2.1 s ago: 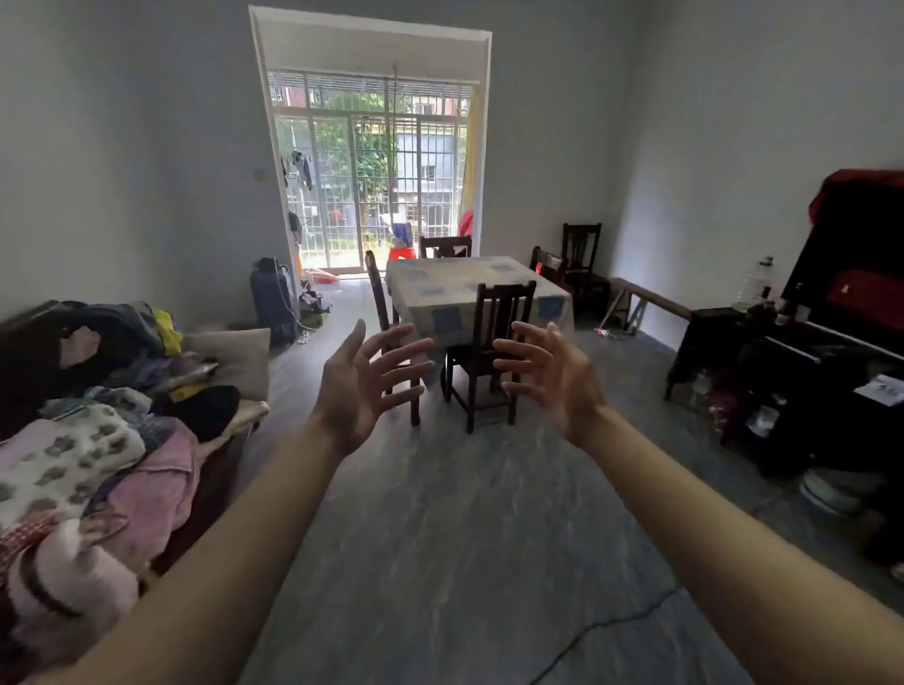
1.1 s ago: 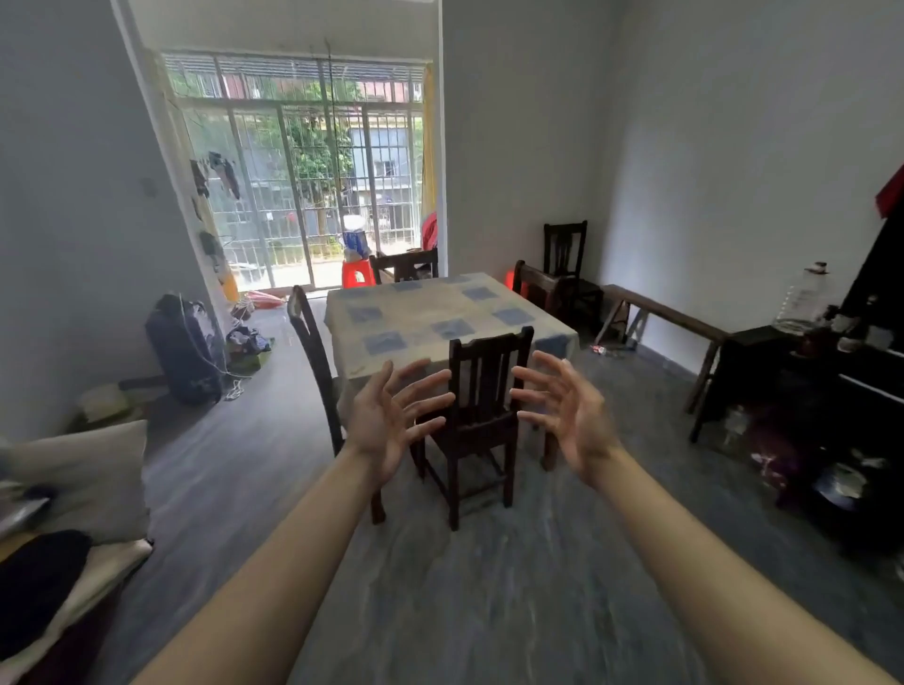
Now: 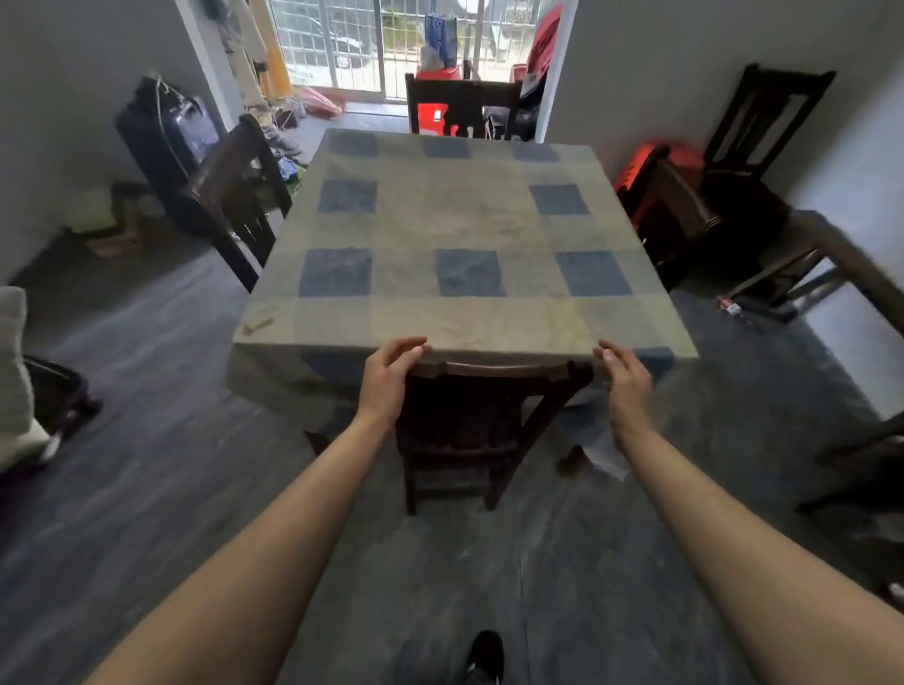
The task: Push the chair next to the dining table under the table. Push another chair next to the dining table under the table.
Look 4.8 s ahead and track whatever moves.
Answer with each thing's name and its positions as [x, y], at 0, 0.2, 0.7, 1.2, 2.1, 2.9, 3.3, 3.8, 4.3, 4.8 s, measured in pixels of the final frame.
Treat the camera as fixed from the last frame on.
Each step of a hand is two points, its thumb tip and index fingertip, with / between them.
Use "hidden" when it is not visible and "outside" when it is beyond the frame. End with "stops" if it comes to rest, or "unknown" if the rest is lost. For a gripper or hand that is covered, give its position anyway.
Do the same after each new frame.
dark wooden chair with slatted back: [469, 424] [469, 424] [471, 437] [470, 512] [473, 577] hidden hidden hidden hidden hidden
left hand: [418, 352]/[429, 343] [413, 350]/[415, 340] [415, 365]/[414, 378] [407, 483]/[403, 491] [393, 606]/[404, 598] outside outside outside outside [866, 66]/[860, 69]
right hand: [604, 354]/[594, 345] [583, 348]/[578, 341] [571, 371]/[563, 377] [604, 492]/[588, 499] [634, 615]/[621, 612] unknown

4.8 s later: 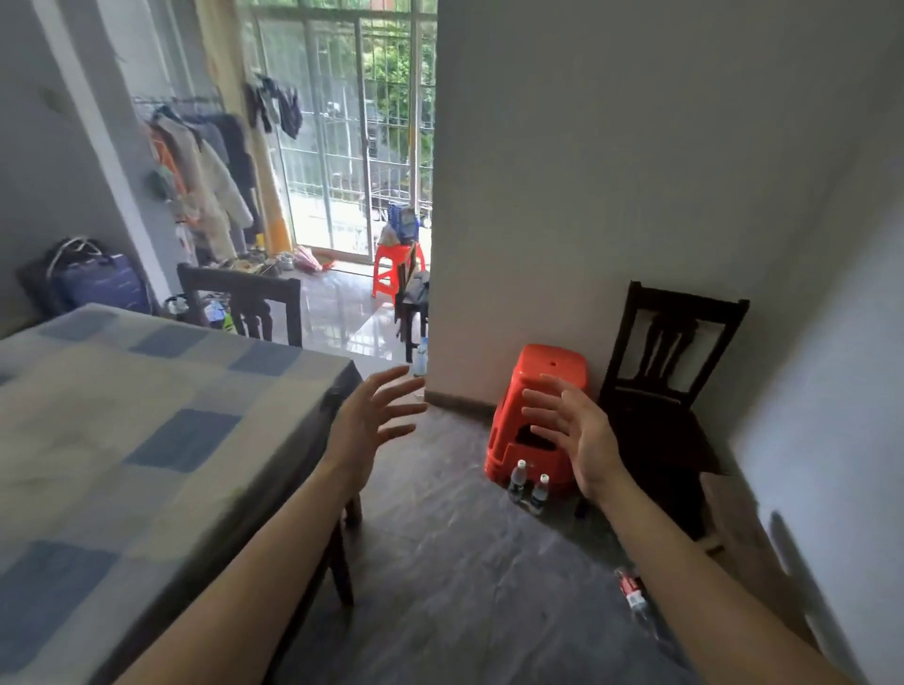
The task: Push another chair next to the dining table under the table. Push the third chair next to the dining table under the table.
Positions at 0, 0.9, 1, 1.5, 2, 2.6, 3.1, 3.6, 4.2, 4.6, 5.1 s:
dark wooden chair with carved back: [322, 572] [322, 572] [322, 572] [294, 551] [341, 573] [407, 605] [409, 503] stops
left hand: [379, 373]/[408, 370] [190, 489]/[204, 486] [208, 511]/[208, 516] [199, 563]/[210, 555] [271, 598]/[285, 590] [390, 660]/[407, 640] [382, 611]/[401, 608] [440, 265]/[431, 266] [440, 203]/[441, 203] [380, 201]/[383, 201] [304, 180]/[304, 181]
right hand: [563, 391]/[541, 383] [317, 382]/[307, 384] [314, 389]/[305, 391] [319, 406]/[321, 408] [380, 423]/[384, 427] [461, 448]/[467, 449] [458, 428]/[457, 434] [530, 249]/[516, 246] [519, 201]/[504, 200] [451, 196]/[440, 196] [365, 173]/[356, 176]

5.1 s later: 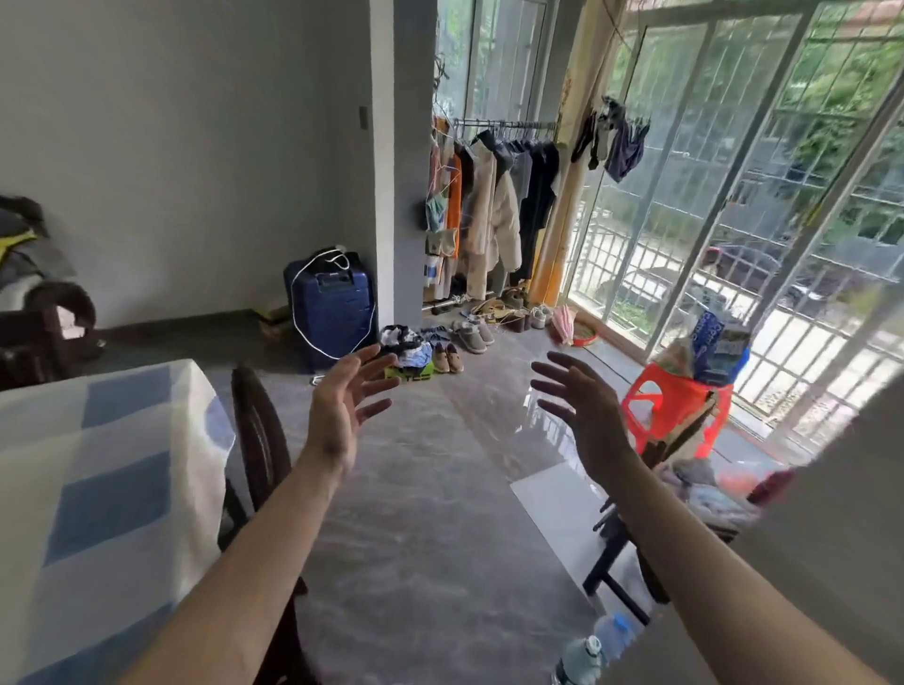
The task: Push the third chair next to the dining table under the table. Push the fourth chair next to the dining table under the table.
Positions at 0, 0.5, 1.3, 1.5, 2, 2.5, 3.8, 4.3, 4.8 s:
dark wooden chair with carved back: [264, 473] [264, 473] [264, 473] [264, 473] [264, 473] [291, 491] [410, 462] [400, 453] [400, 453]
left hand: [358, 355]/[382, 347] [285, 273]/[293, 275] [112, 375]/[111, 369] [157, 439]/[160, 427] [265, 528]/[250, 520] [267, 544]/[287, 533] [453, 452]/[461, 449] [364, 342]/[362, 334] [309, 223]/[302, 218]
right hand: [567, 366]/[548, 356] [419, 262]/[406, 261] [190, 314]/[177, 322] [194, 355]/[185, 362] [230, 393]/[225, 395] [247, 397]/[251, 394] [387, 360]/[392, 358] [364, 281]/[360, 283] [356, 197]/[342, 202]

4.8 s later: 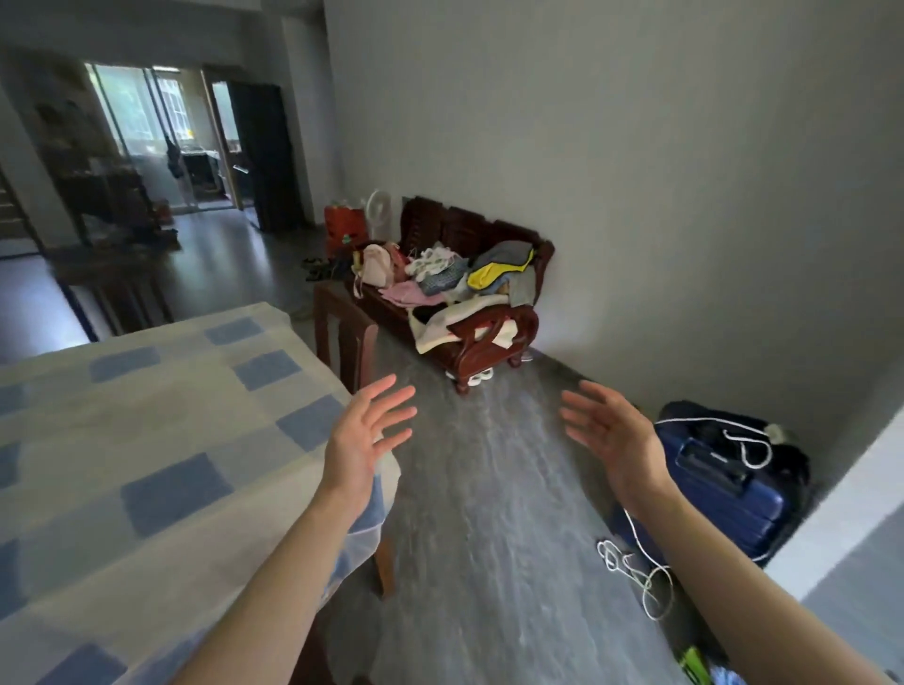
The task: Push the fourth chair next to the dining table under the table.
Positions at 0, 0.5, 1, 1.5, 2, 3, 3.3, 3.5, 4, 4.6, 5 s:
dark wooden chair with carved back: [345, 339] [345, 339] [345, 339] [345, 339] [345, 339] [345, 339] [346, 337] [348, 335] [380, 333] [408, 332] [405, 335]
left hand: [369, 397]/[398, 381] [496, 277]/[510, 270] [463, 239]/[471, 238] [417, 235]/[423, 233] [372, 227]/[369, 226] [352, 305]/[346, 310] [356, 330]/[354, 328] [360, 327]/[361, 330] [402, 319]/[402, 318] [432, 312]/[433, 307] [425, 307]/[427, 304]
right hand: [604, 396]/[581, 387] [645, 270]/[622, 268] [564, 229]/[551, 230] [487, 219]/[476, 220] [410, 214]/[399, 217] [305, 286]/[302, 291] [312, 299]/[317, 299] [314, 292]/[320, 293] [348, 288]/[357, 285] [381, 278]/[386, 279] [380, 279]/[388, 276]

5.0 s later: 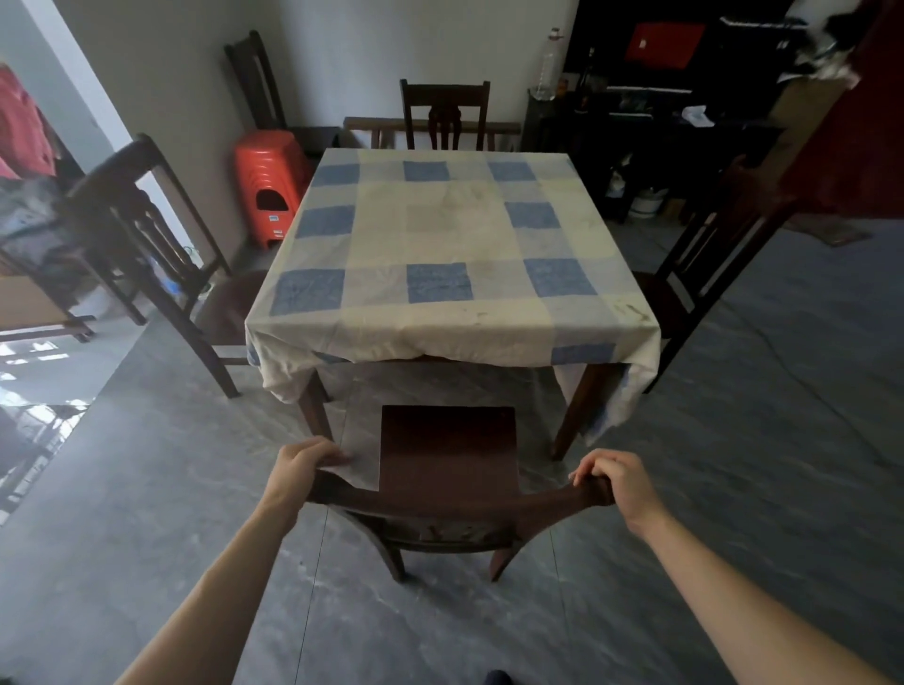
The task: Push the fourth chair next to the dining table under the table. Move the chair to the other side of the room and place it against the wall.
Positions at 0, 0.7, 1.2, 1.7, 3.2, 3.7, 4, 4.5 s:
dark wooden chair with slatted back: [709, 266] [709, 266] [709, 266] [709, 266] [709, 266] [709, 266] [709, 266] [704, 246]
dark wooden chair with carved back: [449, 501] [543, 461] stops
left hand: [338, 449]/[347, 459] [711, 235]/[736, 239] outside outside [793, 108]/[780, 108] [788, 189]/[775, 188] [786, 193]/[772, 196] [767, 209]/[784, 196]
right hand: [594, 473]/[578, 479] outside outside outside [807, 104]/[795, 104] [733, 162]/[729, 162] [733, 169]/[728, 170] [723, 165]/[742, 163]

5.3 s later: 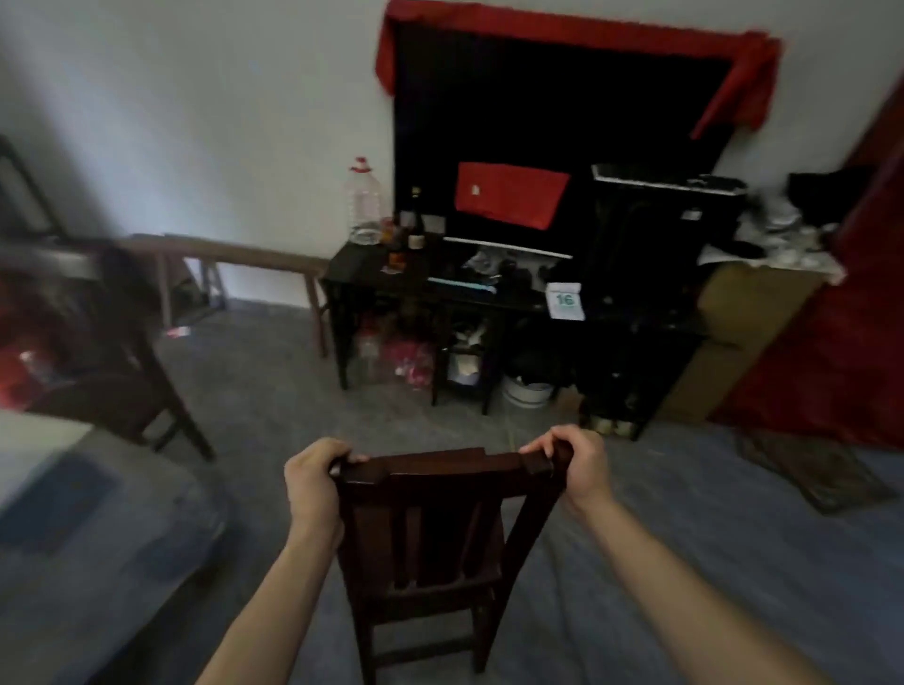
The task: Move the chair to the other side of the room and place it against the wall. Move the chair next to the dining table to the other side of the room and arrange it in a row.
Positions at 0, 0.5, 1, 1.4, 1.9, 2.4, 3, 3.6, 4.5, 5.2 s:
dark wooden chair with slatted back: [435, 544] [660, 441] [845, 420] outside outside outside outside outside outside hidden
left hand: [352, 450]/[347, 463] [641, 313]/[650, 320] [850, 293]/[856, 303] outside outside outside outside outside outside outside
right hand: [550, 431]/[547, 458] [850, 369]/[828, 388] outside outside outside outside outside outside outside outside

